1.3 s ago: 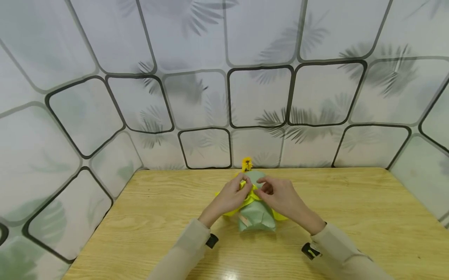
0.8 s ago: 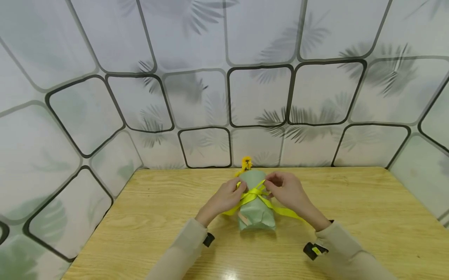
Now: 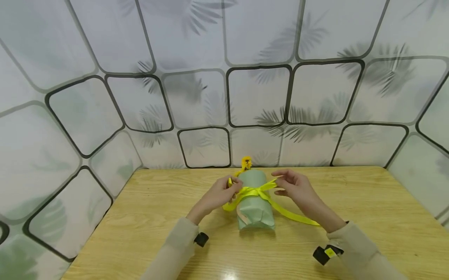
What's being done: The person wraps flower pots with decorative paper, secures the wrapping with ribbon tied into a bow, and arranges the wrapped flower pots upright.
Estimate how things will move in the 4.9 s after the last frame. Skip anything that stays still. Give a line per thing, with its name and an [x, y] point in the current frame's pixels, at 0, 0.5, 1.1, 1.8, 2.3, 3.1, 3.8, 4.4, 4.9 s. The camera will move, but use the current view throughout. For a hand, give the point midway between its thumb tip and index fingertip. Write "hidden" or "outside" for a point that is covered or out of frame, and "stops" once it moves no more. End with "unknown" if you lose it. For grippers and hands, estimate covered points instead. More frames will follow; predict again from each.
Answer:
green paper-wrapped pot of yellow flowers: [255, 200] [255, 200] [255, 200] [255, 200] [255, 200] [255, 200] [254, 200] [254, 195] [255, 180]
left hand: [242, 184] [234, 178] [237, 176] [244, 182] [243, 184] [232, 175] [238, 194] [243, 198] [245, 183]
right hand: [273, 178] [273, 176] [269, 179] [269, 181] [273, 182] [284, 180] [268, 198] [264, 198] [265, 183]

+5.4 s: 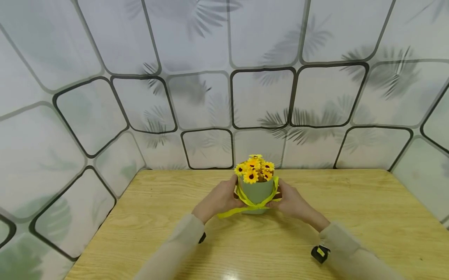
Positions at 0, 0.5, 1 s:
left hand: [246, 194] [246, 193] [235, 196]

